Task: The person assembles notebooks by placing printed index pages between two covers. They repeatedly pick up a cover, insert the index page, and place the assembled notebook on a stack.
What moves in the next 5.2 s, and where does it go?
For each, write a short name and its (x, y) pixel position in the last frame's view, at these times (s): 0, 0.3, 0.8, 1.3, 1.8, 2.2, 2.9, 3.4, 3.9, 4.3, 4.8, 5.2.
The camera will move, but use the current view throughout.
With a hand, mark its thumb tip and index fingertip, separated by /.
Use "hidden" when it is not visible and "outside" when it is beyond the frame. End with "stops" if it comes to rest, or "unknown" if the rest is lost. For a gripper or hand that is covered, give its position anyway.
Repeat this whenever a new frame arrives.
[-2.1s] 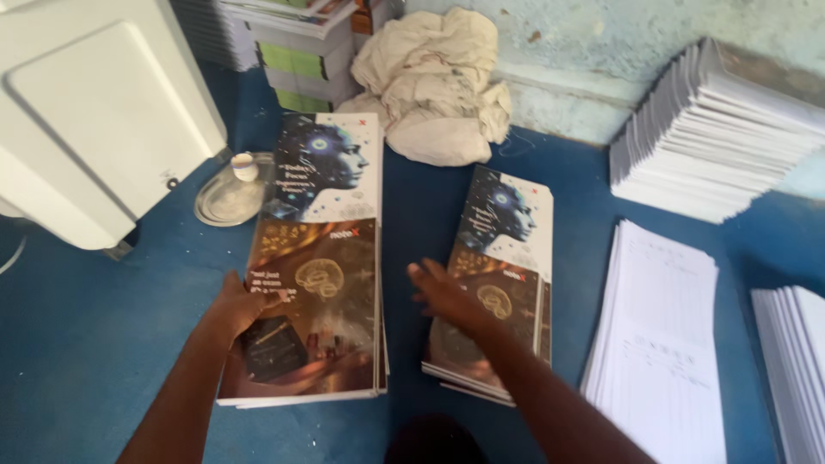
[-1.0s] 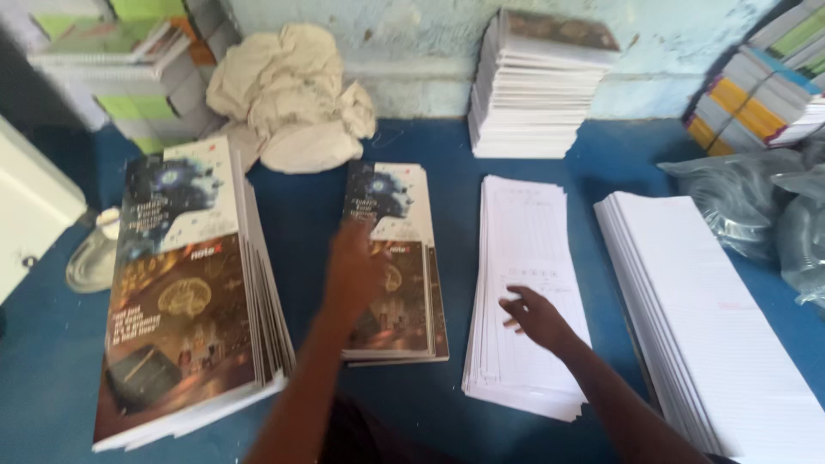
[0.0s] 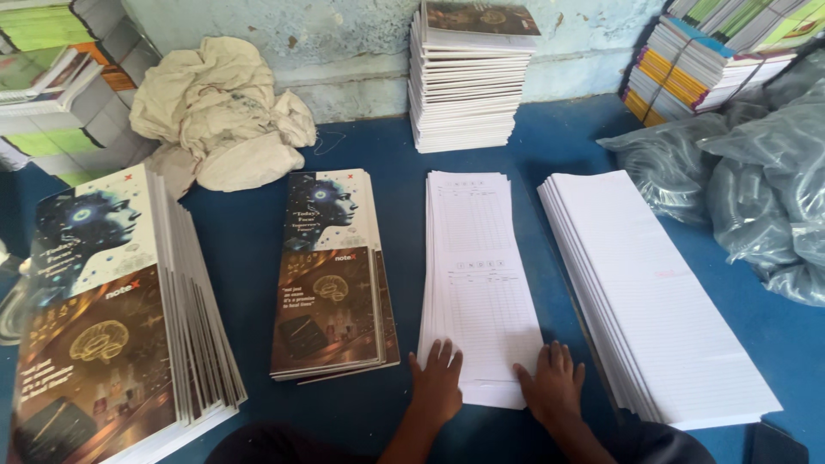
folded printed index sheet: (483, 273) (483, 273) (479, 273) (486, 272) (479, 276) (471, 273) (473, 278) (482, 283) (487, 286) (491, 285) stops
folded bundle of ruled pages: (655, 290) (655, 290) (655, 290) (655, 290) (655, 290) (655, 290) (655, 290) (655, 290) (655, 290) (655, 290) (675, 293) (678, 293)
left hand: (455, 387)/(459, 348) (458, 389)/(459, 351) (458, 390)/(459, 354) (493, 324)/(469, 321) (436, 322)/(428, 309) (408, 322)/(400, 310) (396, 338)/(382, 318) (405, 356)/(381, 337) (410, 351)/(394, 334) (418, 343)/(416, 335) (426, 338)/(422, 325) (433, 331)/(430, 316)
right hand: (516, 364)/(550, 344) (512, 372)/(545, 354) (513, 371)/(518, 350) (501, 378)/(497, 349) (488, 385)/(502, 350) (499, 382)/(516, 355) (521, 383)/(534, 363) (531, 388)/(543, 366) (538, 385)/(547, 366) (600, 329)/(605, 311) (646, 343)/(659, 324) (652, 342)/(659, 324)

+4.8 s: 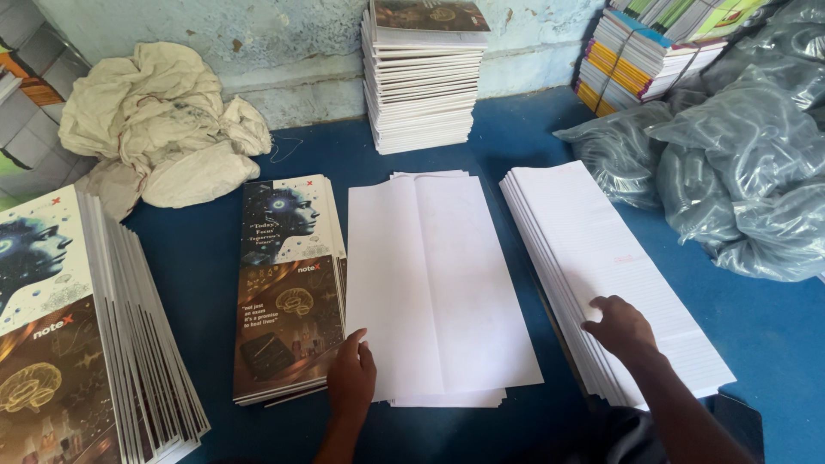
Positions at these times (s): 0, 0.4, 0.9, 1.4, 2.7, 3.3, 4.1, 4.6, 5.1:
folded printed index sheet: (432, 281) (434, 280) (434, 282) (434, 282) (434, 282) (428, 283) (419, 284) (403, 285) (416, 270)
folded bundle of ruled pages: (608, 273) (612, 273) (609, 276) (606, 280) (569, 272) (539, 260) (508, 273) (474, 273) (463, 267)
left hand: (365, 342)/(362, 329) (371, 335)/(369, 319) (461, 324)/(454, 306) (566, 351)/(532, 337) (524, 350)/(515, 335) (378, 335)/(343, 319) (345, 339)/(338, 330) (365, 336)/(361, 312) (422, 330)/(422, 306)
right hand: (581, 325)/(594, 305) (586, 324)/(594, 305) (560, 311)/(571, 303) (540, 303)/(552, 314) (594, 294)/(593, 288) (563, 283)/(569, 271) (534, 294)/(541, 281) (499, 293)/(509, 277) (482, 293)/(491, 280)

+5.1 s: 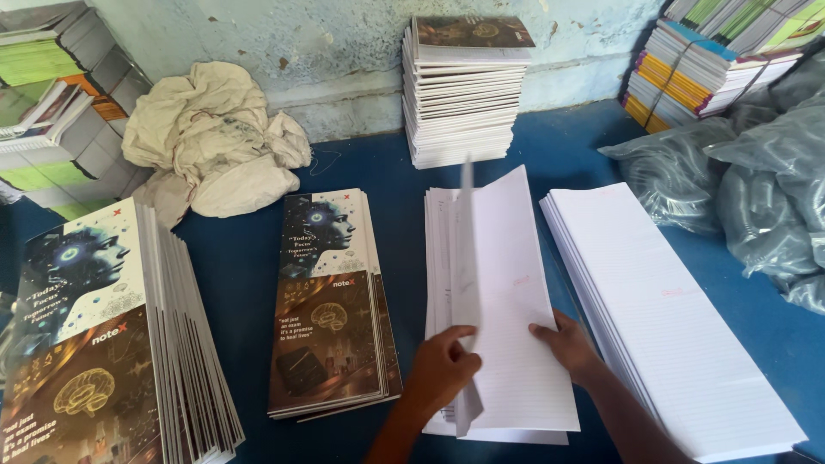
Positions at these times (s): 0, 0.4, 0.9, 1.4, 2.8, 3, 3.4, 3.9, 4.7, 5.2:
folded printed index sheet: (469, 303) (491, 303) (499, 309) (493, 301) (504, 301) (500, 300) (500, 300) (499, 302) (506, 285) (494, 291)
folded bundle of ruled pages: (516, 299) (545, 322) (549, 315) (551, 302) hidden hidden hidden hidden hidden hidden
left hand: (473, 365)/(471, 338) (446, 339)/(437, 323) (468, 329)/(462, 331) (437, 305)/(446, 304) (447, 291)/(455, 281) (439, 285)/(454, 288) (437, 284)/(451, 287) (443, 287)/(455, 294) (472, 280)/(469, 266) (464, 284)/(458, 271)
right hand: (532, 325)/(541, 311) (536, 331)/(533, 319) (542, 351)/(535, 337) (542, 343)/(538, 329) (546, 340)/(534, 329) (542, 345)/(532, 331) (543, 343)/(531, 331) (544, 343)/(532, 335) (577, 317)/(542, 323) (562, 322)/(537, 333)

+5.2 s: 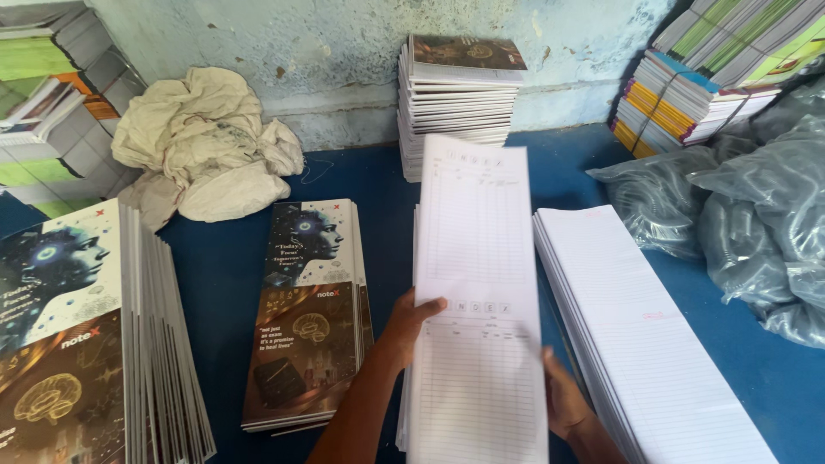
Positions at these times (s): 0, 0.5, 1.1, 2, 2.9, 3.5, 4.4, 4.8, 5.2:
folded printed index sheet: (477, 312) (465, 320) (460, 337) (461, 342) (462, 346) (465, 349) stops
printed noteX notebook cover: (305, 295) (305, 295) (305, 295) (305, 295) (305, 295) (305, 295) (305, 300) (303, 296) (326, 292)
left hand: (447, 304)/(443, 289) (441, 308)/(438, 297) (437, 320)/(430, 313) (419, 391)/(401, 354) (423, 399)/(410, 364) (366, 392)/(323, 371) (363, 395)/(347, 370) (361, 392)/(342, 355) (366, 373)/(342, 339)
right hand: (544, 346)/(520, 355) (491, 366)/(494, 363) (487, 380)/(488, 375) (482, 379)/(486, 367) (488, 405)/(495, 384) (495, 408)/(501, 388) stops

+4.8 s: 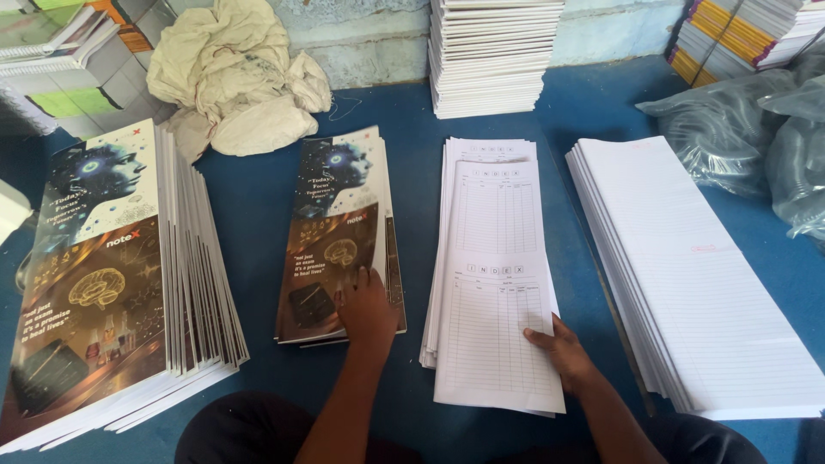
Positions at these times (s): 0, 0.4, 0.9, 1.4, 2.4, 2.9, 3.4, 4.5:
folded printed index sheet: (499, 276) (500, 275) (522, 262) (575, 209) (539, 236) (536, 254) (536, 252) hidden
printed noteX notebook cover: (333, 223) (355, 218) (415, 218) (437, 236) (468, 240) (478, 260) (478, 264) (484, 254)
left hand: (387, 306)/(370, 270) (393, 283)/(370, 247) (424, 288)/(391, 244) (469, 323)/(441, 272) (541, 346)/(497, 306) (539, 343)/(524, 341) (420, 268)/(419, 262) (415, 260)/(422, 257)
right hand: (525, 333)/(534, 315) (525, 330)/(536, 311) (551, 310)/(557, 287) (613, 263)/(620, 238) (547, 285)/(550, 266) (528, 297)/(524, 273) (529, 306)/(529, 280) (531, 315)/(523, 305)

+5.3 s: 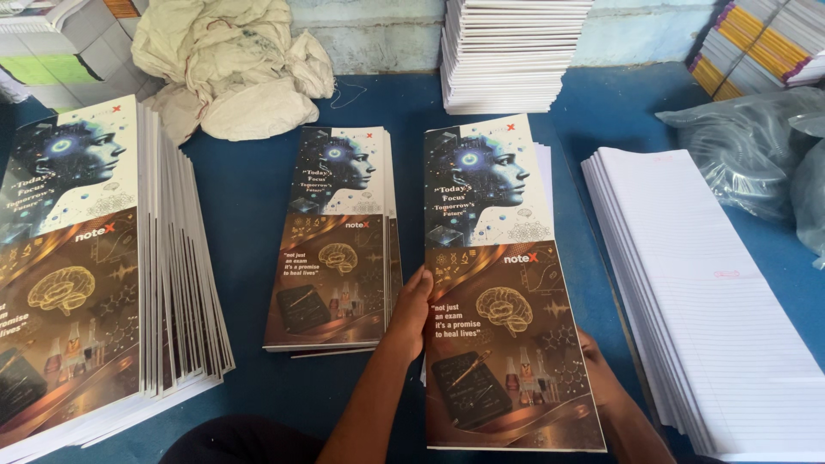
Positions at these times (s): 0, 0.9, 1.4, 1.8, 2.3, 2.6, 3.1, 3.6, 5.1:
printed noteX notebook cover: (494, 262) (493, 260) (492, 270) (491, 283) (490, 285) (491, 284) (491, 279) (496, 266) (151, 171)
left hand: (427, 270)/(436, 264) (444, 274)/(445, 267) (444, 286)/(445, 277) (445, 294)/(449, 287) (443, 297)/(443, 286) (446, 294)/(450, 286) (462, 333)/(447, 291) (454, 324)/(429, 278) (118, 259)/(85, 200)
right hand: (552, 343)/(551, 323) (548, 354)/(557, 326) (548, 353)/(542, 329) (541, 348)/(533, 327) (542, 327)/(532, 333) (534, 338)/(535, 321) (534, 332)/(534, 319) (535, 323)/(536, 308) (219, 225)/(227, 209)

